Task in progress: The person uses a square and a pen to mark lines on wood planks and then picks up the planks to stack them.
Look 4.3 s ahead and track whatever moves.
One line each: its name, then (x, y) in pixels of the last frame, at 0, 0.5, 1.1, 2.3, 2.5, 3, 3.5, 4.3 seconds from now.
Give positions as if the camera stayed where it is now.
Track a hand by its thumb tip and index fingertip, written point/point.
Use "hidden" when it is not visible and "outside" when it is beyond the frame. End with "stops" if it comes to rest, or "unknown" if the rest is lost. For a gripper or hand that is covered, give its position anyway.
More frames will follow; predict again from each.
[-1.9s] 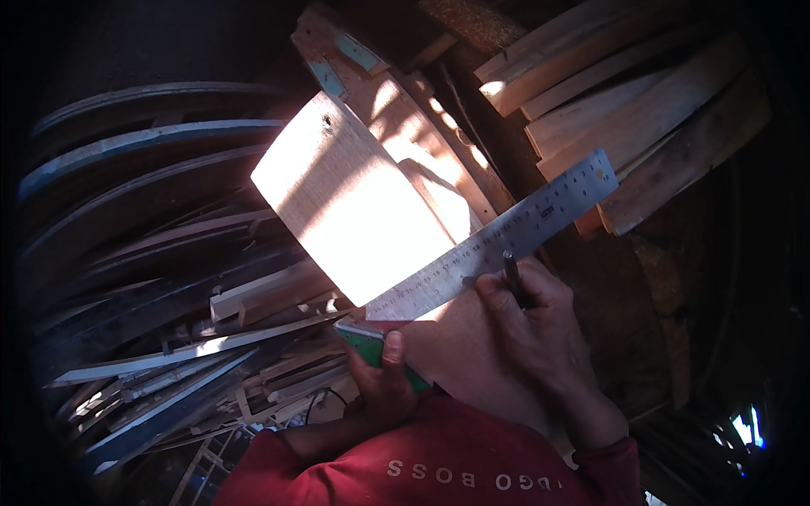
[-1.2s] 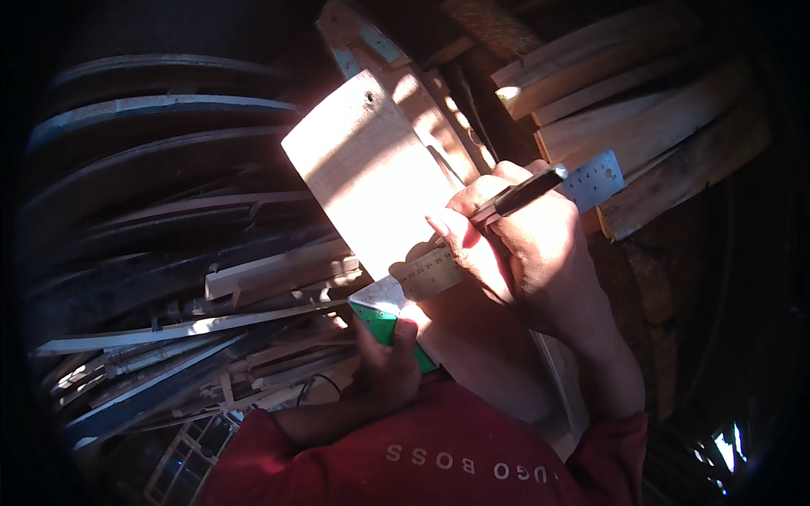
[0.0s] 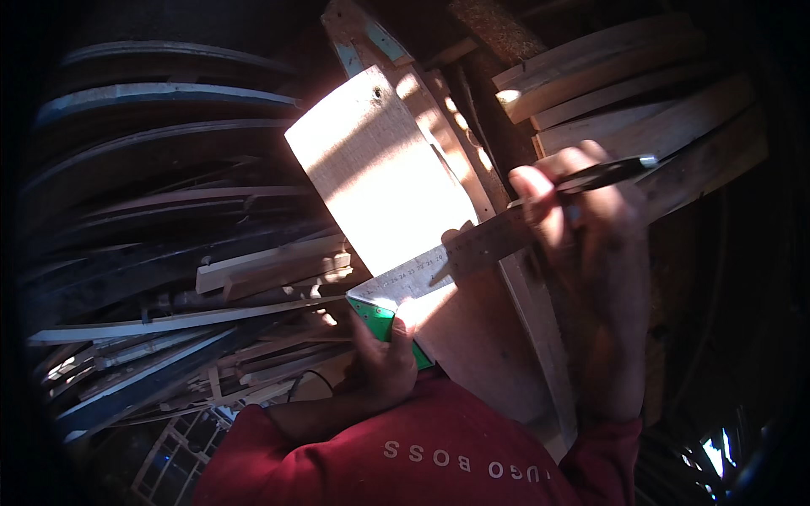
steel try square with green handle: (437, 266) (447, 249) (444, 251) (425, 265) (420, 267) (453, 274) (501, 460) (451, 498)
black pen: (589, 180) (652, 200) (640, 202) (539, 178) (485, 205) (719, 229) hidden hidden
left hand: (394, 316)/(364, 290) (391, 311)/(366, 279) (390, 307)/(367, 279) (390, 311)/(357, 287) (394, 309)/(362, 282) (413, 338)/(376, 299) (473, 474)/(525, 452) (564, 476)/(578, 465)
right hand: (523, 192)/(525, 184) (620, 167)/(610, 171) (603, 177)/(591, 179) (464, 204)/(485, 193) (434, 225)/(455, 213) (703, 198)/(685, 187) (485, 478)/(497, 459) (447, 487)/(441, 487)

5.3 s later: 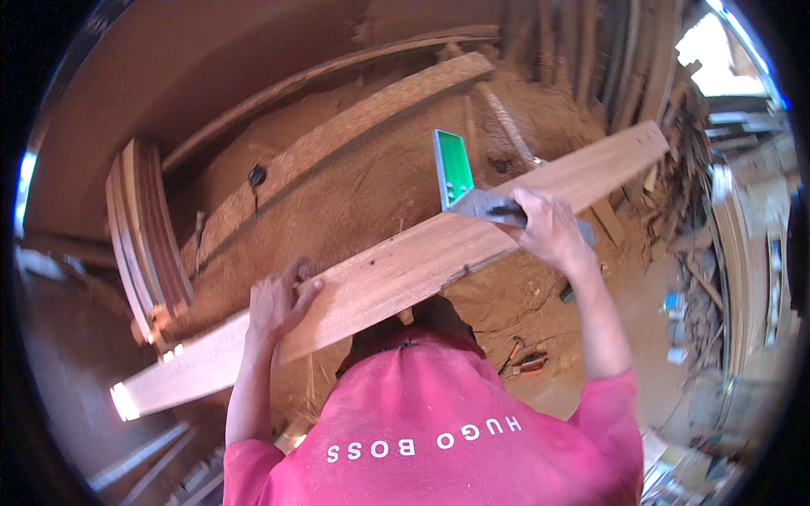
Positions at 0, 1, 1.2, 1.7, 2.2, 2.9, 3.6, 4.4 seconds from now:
steel try square with green handle: (471, 202) (413, 207) (411, 198) (428, 196) (422, 225) (486, 306) (498, 329) (386, 477)
black pen: (506, 210) (430, 202) (431, 191) (442, 190) (452, 211) hidden hidden hidden
pair of long wooden planks: (392, 273) (391, 276) (391, 265) (365, 273) (352, 309) (357, 387) (332, 429) outside
left hand: (317, 284)/(301, 263) (352, 343)/(338, 333) (345, 355)/(335, 345) (349, 325)/(337, 325) (333, 354)/(340, 325) (334, 412)/(327, 366) (348, 467)/(332, 430) outside
right hand: (503, 221)/(520, 211) (449, 223)/(451, 213) (447, 213)/(449, 201) (450, 215)/(451, 203) (482, 259)/(443, 210) (533, 339)/(532, 297) (529, 351)/(527, 327) (405, 483)/(394, 470)

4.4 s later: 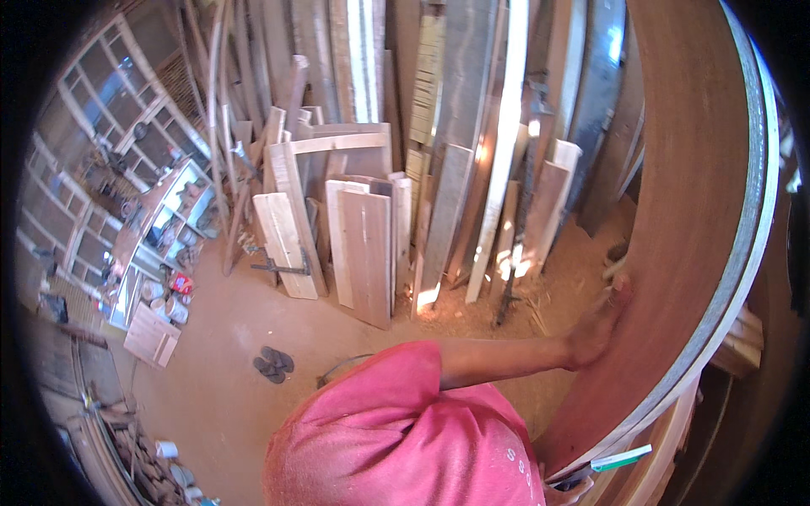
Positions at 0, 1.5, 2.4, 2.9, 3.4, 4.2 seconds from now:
steel try square with green handle: (597, 466) (434, 247) (470, 219) (581, 296) (574, 340) (576, 438)
pair of long wooden planks: (683, 266) (339, 188) (397, 132) (446, 53) (429, 65) hidden
left hand: (619, 278)/(638, 278) (260, 188)/(268, 143) (375, 145)/(374, 134) (423, 94)/(419, 113) (413, 89)/(414, 98) (574, 432)/(598, 437)
right hand: (572, 465)/(583, 464) (421, 284)/(435, 253) (465, 244)/(478, 240) (568, 309)/(570, 315) (559, 336)/(555, 348) (549, 453)/(554, 449)

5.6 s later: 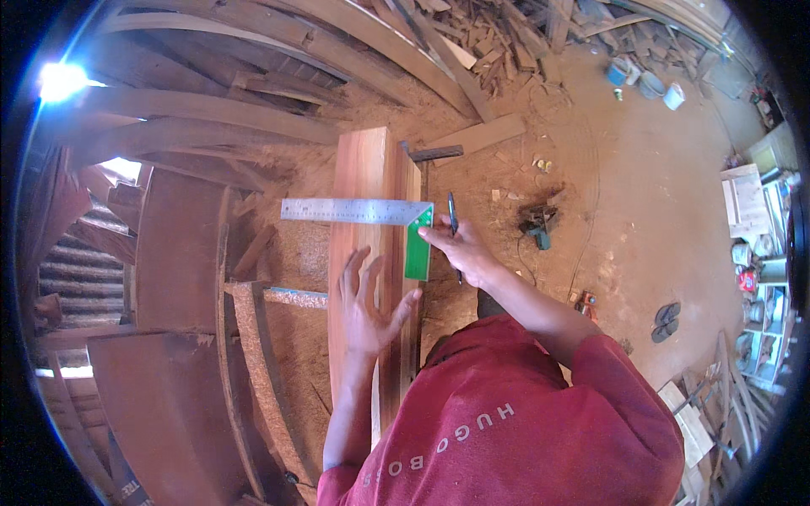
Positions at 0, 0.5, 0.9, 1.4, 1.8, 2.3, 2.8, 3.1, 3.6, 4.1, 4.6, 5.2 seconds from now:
steel try square with green handle: (380, 213) (361, 151) (360, 157) (360, 157) (360, 156) (360, 154) (360, 154) (359, 157) (353, 156) stops
black pen: (454, 231) (420, 157) (416, 158) (420, 160) (419, 159) (418, 156) (419, 158) (451, 98) (344, 118) (349, 121) (378, 110) (356, 122)
left hand: (414, 294)/(382, 256) (415, 197)/(378, 158) (409, 196)/(374, 163) (410, 196)/(374, 164) (410, 193)/(374, 165) (410, 190)/(376, 161) (412, 190)/(376, 162) (408, 195)/(377, 161) (412, 190)/(381, 158) stops
right hand: (420, 233)/(419, 231) (393, 167)/(391, 169) (391, 171)/(388, 170) (392, 171)/(391, 175) (392, 168)/(389, 173) (392, 167)/(388, 169) (394, 168)/(392, 173) (437, 84)/(429, 98) (338, 128)/(338, 128) (343, 129)/(344, 129) (372, 117)/(378, 115) (349, 127)/(353, 125)

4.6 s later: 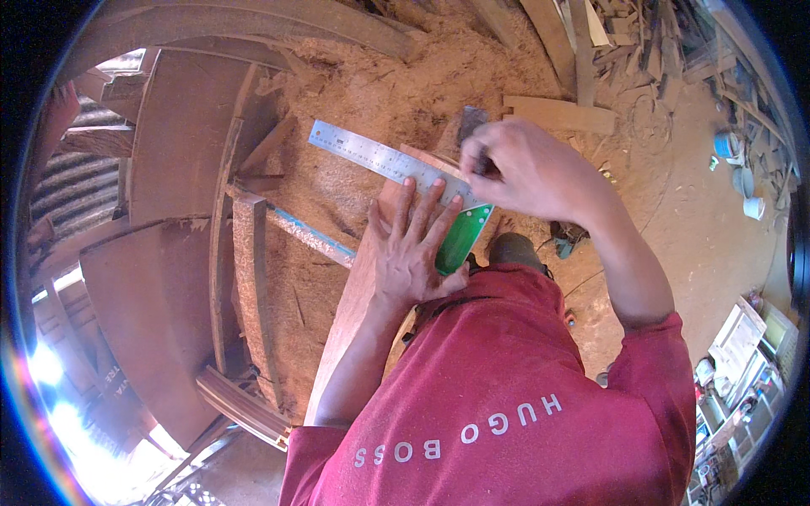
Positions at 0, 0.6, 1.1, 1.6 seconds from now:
steel try square with green handle: (411, 172) (411, 170) (408, 199) (364, 295)
black pen: (483, 164) (442, 156) (596, 224) (575, 270)
left hand: (468, 265)/(458, 199) (470, 264)/(458, 198) (453, 284)/(441, 224) (406, 355)/(388, 310)
right hand: (468, 177)/(479, 169) (426, 164)/(435, 156) (572, 225)/(574, 216) (572, 256)/(556, 257)

